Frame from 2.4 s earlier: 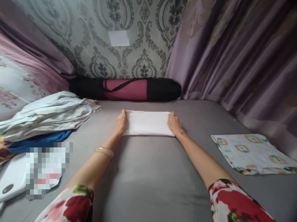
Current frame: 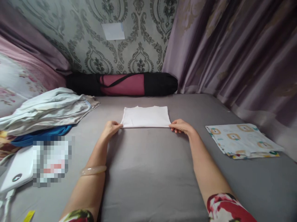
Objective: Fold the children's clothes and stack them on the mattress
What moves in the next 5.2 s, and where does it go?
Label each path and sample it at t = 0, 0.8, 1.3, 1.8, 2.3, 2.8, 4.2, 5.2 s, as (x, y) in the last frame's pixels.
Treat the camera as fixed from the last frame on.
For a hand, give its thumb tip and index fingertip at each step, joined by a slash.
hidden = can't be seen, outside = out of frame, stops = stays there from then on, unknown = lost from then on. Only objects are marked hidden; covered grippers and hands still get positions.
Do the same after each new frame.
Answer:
left hand: (123, 126)/(120, 128) (137, 123)/(135, 116) (126, 124)/(129, 117) (123, 124)/(127, 117) (124, 121)/(127, 118) (120, 119)/(124, 118) (126, 113)/(128, 109) (142, 113)/(139, 109)
right hand: (168, 127)/(171, 128) (149, 121)/(148, 114) (136, 114)/(138, 109) (134, 115)/(138, 109) (130, 115)/(133, 109) (125, 114)/(127, 109) (139, 112)/(140, 107) (149, 113)/(150, 107)

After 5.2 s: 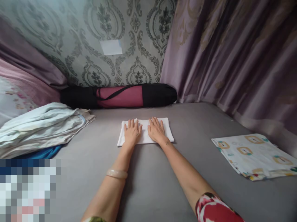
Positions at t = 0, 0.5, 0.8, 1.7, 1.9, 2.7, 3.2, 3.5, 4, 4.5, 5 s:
left hand: (141, 127)/(138, 122) (138, 126)/(134, 123) (137, 127)/(132, 124) (130, 128)/(126, 124) (142, 130)/(137, 124) (139, 131)/(138, 126) (144, 131)/(142, 125) (140, 130)/(137, 125) (136, 128)/(132, 125) (129, 128)/(129, 126) (128, 127)/(130, 126)
right hand: (148, 127)/(149, 120) (152, 125)/(155, 119) (153, 126)/(157, 120) (162, 124)/(164, 119) (156, 125)/(158, 118) (143, 132)/(144, 125) (149, 129)/(150, 123) (152, 128)/(154, 121) (156, 125)/(159, 120) (159, 125)/(162, 120) (155, 125)/(157, 120)

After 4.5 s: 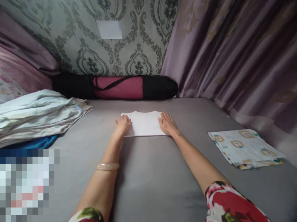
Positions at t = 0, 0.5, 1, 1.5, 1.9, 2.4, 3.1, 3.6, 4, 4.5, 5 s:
white child's shirt: (145, 124) (145, 124) (146, 124) (147, 123) (147, 123) (147, 124) (148, 124) (145, 123) (145, 124) (146, 123) (153, 120)
left hand: (129, 119)/(129, 117) (128, 119)/(129, 117) (128, 119)/(129, 116) (126, 119)/(128, 116) (124, 118)/(126, 115) (117, 117)/(119, 113) (125, 116)/(127, 112) (135, 119)/(135, 116) (130, 114)/(130, 113) (128, 115)/(126, 114) (122, 118)/(124, 114)
right hand: (159, 118)/(162, 113) (155, 118)/(157, 112) (151, 118)/(152, 113) (143, 119)/(146, 114) (137, 119)/(140, 113) (127, 120)/(130, 114) (127, 124)/(129, 115) (148, 119)/(149, 113) (160, 113)/(160, 112) (161, 114)/(161, 112) (179, 119)/(177, 116)

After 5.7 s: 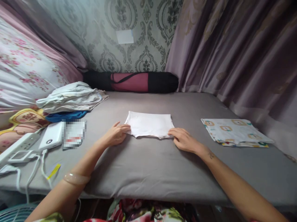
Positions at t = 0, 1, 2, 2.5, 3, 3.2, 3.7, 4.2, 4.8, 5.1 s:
left hand: (124, 133)/(131, 131) (147, 120)/(148, 116) (147, 127)/(147, 120) (147, 121)/(146, 116) (140, 120)/(138, 116) (140, 120)/(139, 116) (134, 120)/(134, 115) (131, 121)/(132, 117) stops
right hand: (176, 137)/(167, 136) (149, 121)/(149, 116) (149, 125)/(149, 118) (150, 121)/(150, 116) unknown

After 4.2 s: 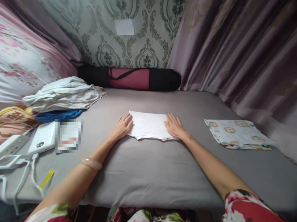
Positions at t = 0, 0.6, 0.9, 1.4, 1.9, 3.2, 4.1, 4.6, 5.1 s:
white child's shirt: (150, 126) (151, 125) (152, 125) (152, 125) (151, 125) (151, 126) (152, 126) (189, 127) (248, 132)
left hand: (132, 122)/(132, 116) (132, 122)/(133, 117) (131, 121)/(133, 117) (127, 119)/(129, 115) (123, 117)/(125, 113) (129, 119)/(126, 122) unknown
right hand: (165, 122)/(166, 116) (152, 122)/(152, 116) (146, 124)/(147, 117) (138, 121)/(140, 115) (129, 119)/(132, 112) (178, 123)/(177, 127) (170, 125)/(172, 127) (203, 124)/(205, 124) (269, 125)/(270, 126)

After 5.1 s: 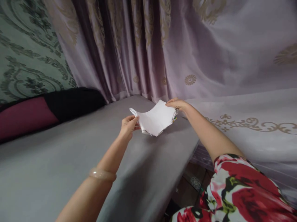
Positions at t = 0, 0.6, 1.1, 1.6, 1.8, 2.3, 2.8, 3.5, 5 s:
white child's shirt: (155, 120) (159, 114) (157, 117) (156, 119) (155, 120) (155, 119) (155, 119) (156, 120) hidden
left hand: (141, 116)/(139, 119) (148, 115)/(144, 118) (145, 122)/(144, 123) (143, 124)/(141, 124) (143, 124)/(138, 122) (145, 126)/(144, 123) (151, 131)/(144, 124) (102, 158)/(101, 156) unknown
right hand: (165, 106)/(165, 106) (167, 101)/(167, 101) (167, 103)/(167, 103) (168, 108)/(167, 109) (168, 109)/(167, 111) (159, 113)/(159, 112) (149, 121)/(150, 116) (124, 135)/(122, 130) (55, 184)/(50, 179)

